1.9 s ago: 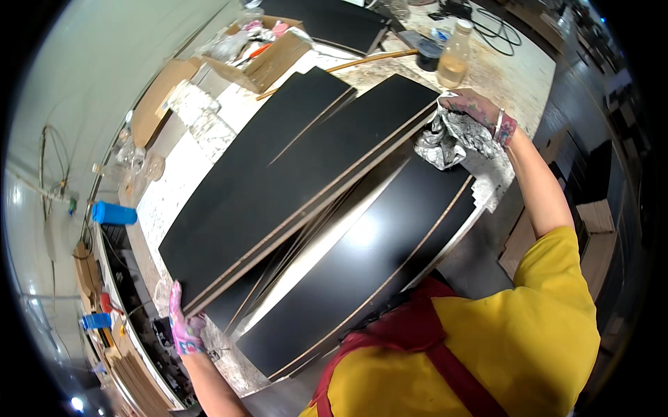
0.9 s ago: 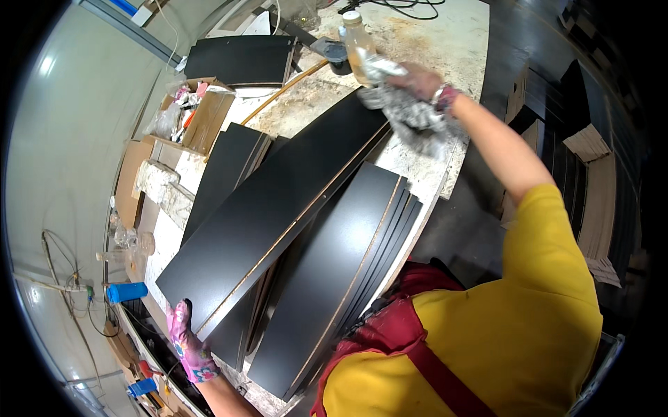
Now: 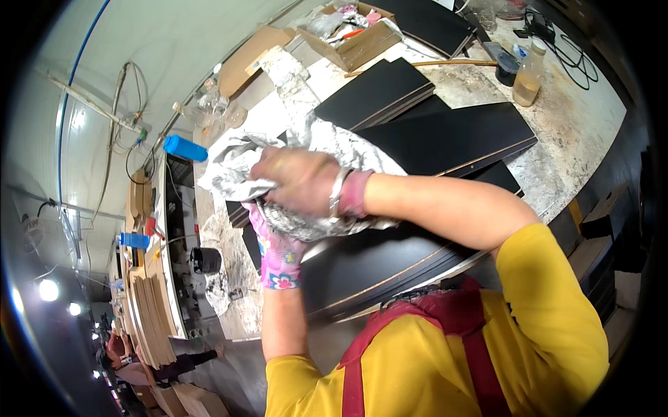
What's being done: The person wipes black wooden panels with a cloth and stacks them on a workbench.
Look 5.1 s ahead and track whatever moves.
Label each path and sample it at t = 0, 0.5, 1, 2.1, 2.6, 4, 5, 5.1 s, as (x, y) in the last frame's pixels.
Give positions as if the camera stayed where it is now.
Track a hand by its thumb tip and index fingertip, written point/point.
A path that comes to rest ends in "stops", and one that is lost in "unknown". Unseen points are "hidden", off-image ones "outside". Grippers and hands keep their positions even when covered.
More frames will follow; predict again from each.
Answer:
stained white cloth: (282, 172) (366, 162) (408, 121) (529, 166) (567, 159) (555, 210) (528, 202) (528, 205)
long black wooden panel: (376, 162) (396, 164) (387, 167) (417, 250) (413, 257) (413, 243) (407, 240) (407, 240)
small stained pad: hidden hidden hidden hidden (235, 291) (235, 291) (226, 275) (253, 240)
left hand: (243, 189)/(276, 166) (321, 183)/(327, 175) (248, 187)/(252, 173) (234, 321)/(231, 314) (281, 328)/(286, 309) (285, 323)/(293, 307) (235, 278)/(224, 266) (257, 256)/(248, 239)
right hand: (278, 188)/(269, 169) (352, 135)/(355, 134) (408, 156)/(393, 129) (543, 159)/(535, 143) (570, 137)/(571, 113) (545, 158)/(541, 156) (516, 171)/(527, 163) (516, 173)/(528, 168)

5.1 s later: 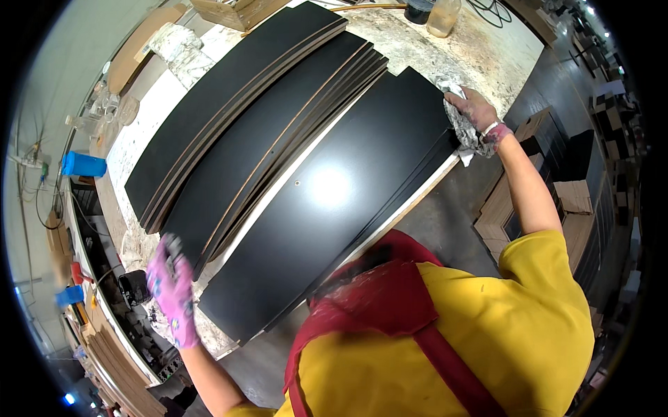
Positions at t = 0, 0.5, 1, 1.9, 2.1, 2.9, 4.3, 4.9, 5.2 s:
stained white cloth: (462, 125) (453, 125) (454, 124) (454, 124) (473, 128) (478, 114) (452, 90) (457, 52) (365, 19)
long black wooden panel: (334, 196) (334, 196) (334, 196) (334, 196) (334, 196) (337, 193) (312, 191) (326, 199) (326, 199)
small stained pad: (170, 245) (360, 109) (335, 132) (258, 218) (162, 291) (175, 316) (175, 316) hidden hidden
left hand: (180, 263)/(164, 246) (357, 122)/(347, 107) (340, 131)/(328, 125) (255, 227)/(248, 206) (169, 302)/(162, 291) (251, 338)/(225, 326) (181, 297)/(186, 290) (160, 297)/(153, 286) (130, 204)/(124, 204)
right hand: (445, 95)/(452, 91) (444, 98)/(448, 93) (444, 98)/(447, 93) (446, 97)/(452, 92) (465, 98)/(463, 92) (464, 79)/(459, 75) (416, 62)/(436, 66) (434, 28)/(437, 29) (349, 1)/outside

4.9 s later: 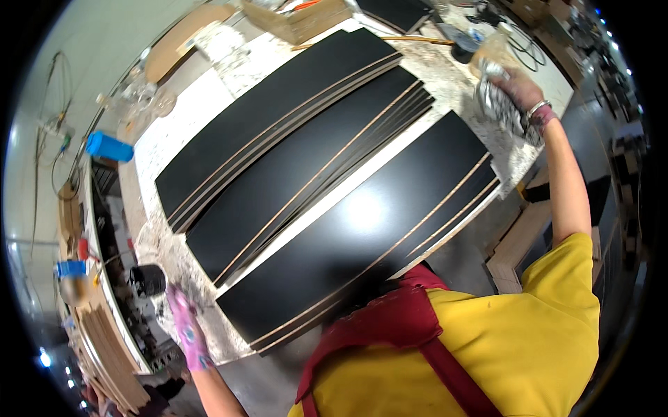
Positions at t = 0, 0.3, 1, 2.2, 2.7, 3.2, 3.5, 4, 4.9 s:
stained white cloth: (503, 104) (421, 57) (426, 57) (487, 103) (539, 145) (481, 110) (486, 115) (458, 135) (470, 146)
long black wooden panel: (266, 109) (271, 109) (270, 132) (318, 148) (373, 163) (371, 169) (373, 173) (376, 209) (434, 174)
left hand: (182, 293)/(174, 279) (166, 197)/(157, 193) (155, 217)/(163, 209) (175, 242)/(169, 222) (302, 219)/(326, 209) (307, 246)/(335, 238) (323, 250)/(347, 240) (244, 280)/(184, 205) (411, 231)/(434, 224)
right hand: (486, 79)/(488, 77) (410, 36)/(417, 30) (405, 41)/(412, 33) (479, 78)/(474, 75) (544, 126)/(546, 115) (467, 122)/(463, 107) (461, 142)/(458, 109) (422, 202)/(408, 165) (441, 163)/(429, 138)

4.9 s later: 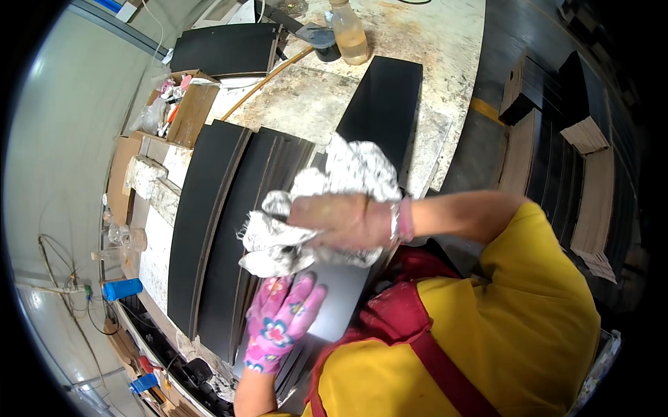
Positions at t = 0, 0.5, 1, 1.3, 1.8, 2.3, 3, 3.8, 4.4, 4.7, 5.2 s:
stained white cloth: (318, 203) (446, 78) (441, 89) (409, 137) (333, 100) (356, 99) (388, 99) (378, 92) stops
long black wooden panel: (350, 203) (271, 188) (263, 251) (298, 294) (293, 293) (256, 272) (293, 300) (314, 294) (330, 278) (330, 276) (325, 270)
stack of black wooden panels: (297, 349) (297, 349) (297, 349) (297, 349) (297, 349) (297, 349) (297, 349) (295, 328) (318, 298) (327, 290) (333, 284)
left hand: (306, 303)/(318, 293) (176, 307)/(170, 296) (185, 355)/(180, 353) (248, 378)/(233, 379) (243, 366)/(238, 365) (236, 359)/(249, 356) (232, 371)/(233, 363) (231, 366)/(250, 353) (235, 371)/(246, 366) (242, 380)/(243, 370) (240, 248)/(275, 241)
right hand: (310, 227)/(287, 211) (431, 67)/(430, 52) (403, 68)/(396, 63) (379, 127)/(370, 115) (313, 116)/(305, 107) (294, 129)/(287, 123) (357, 87)/(342, 83) (393, 99)/(375, 98) (345, 128)/(340, 144) (350, 126)/(340, 136) (426, 219)/(423, 222)

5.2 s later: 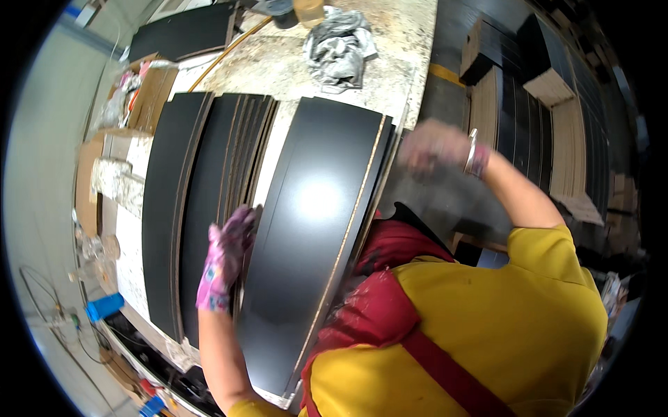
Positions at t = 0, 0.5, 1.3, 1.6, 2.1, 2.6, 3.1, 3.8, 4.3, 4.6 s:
long black wooden panel: (308, 235) (299, 227) (289, 230) (308, 239) (288, 297) (288, 301) (281, 326) (286, 337) (324, 259) (314, 252)
stack of black wooden panels: (320, 240) (312, 234) (305, 237) (320, 244) (297, 301) (303, 306) (295, 330) (293, 344) (334, 261) (321, 258)
left hand: (211, 218)/(249, 209) (250, 202)/(270, 213) (269, 215)/(271, 210) (283, 225)/(275, 209) (206, 363)/(208, 347) (316, 362)/(301, 378) (312, 353)/(285, 367) (301, 382)/(278, 386) (254, 390)/(260, 376) (257, 384)/(259, 373)
right hand: (408, 153)/(404, 160) (366, 237)/(377, 221) (366, 200)/(369, 207) (384, 208)/(377, 200) (293, 141)/(268, 128) (246, 312)/(243, 299) (238, 338)/(246, 324) (269, 330)/(250, 319) (283, 77)/(270, 67) (349, 97)/(338, 96)

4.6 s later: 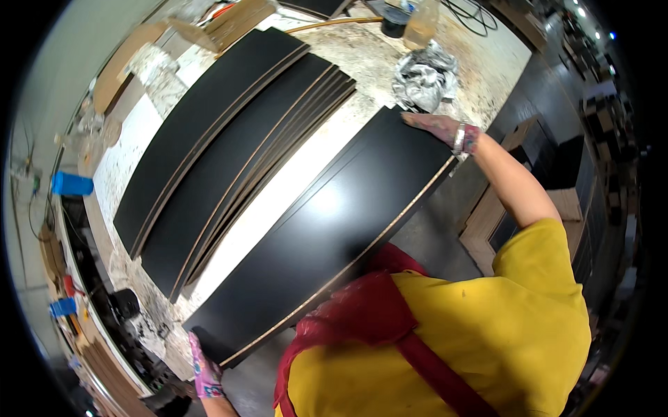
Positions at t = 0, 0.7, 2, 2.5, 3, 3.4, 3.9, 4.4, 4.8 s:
stained white cloth: (425, 78) (425, 78) (425, 78) (192, 99) (219, 99) (285, 84) (383, 17) (342, 33) (144, 187)
long black wooden panel: (198, 123) (198, 123) (217, 148) (222, 159) (257, 124) (245, 135) (217, 123) (183, 134) (293, 129)
left hand: (189, 340)/(194, 329) (204, 351)/(212, 345) (103, 273)/(107, 257) (76, 233)/(86, 213) (116, 170)/(133, 158) (97, 181)/(109, 171) (51, 180)/(55, 162) (58, 201)/(54, 177) (129, 323)/(116, 295)
right hand: (415, 121)/(403, 115) (403, 121)/(385, 117) (387, 49)/(397, 25) (198, 157)/(161, 135) (244, 103)/(210, 77) (292, 97)/(265, 70) (387, 10)/outside (369, 36)/(356, 28) (216, 266)/(124, 243)

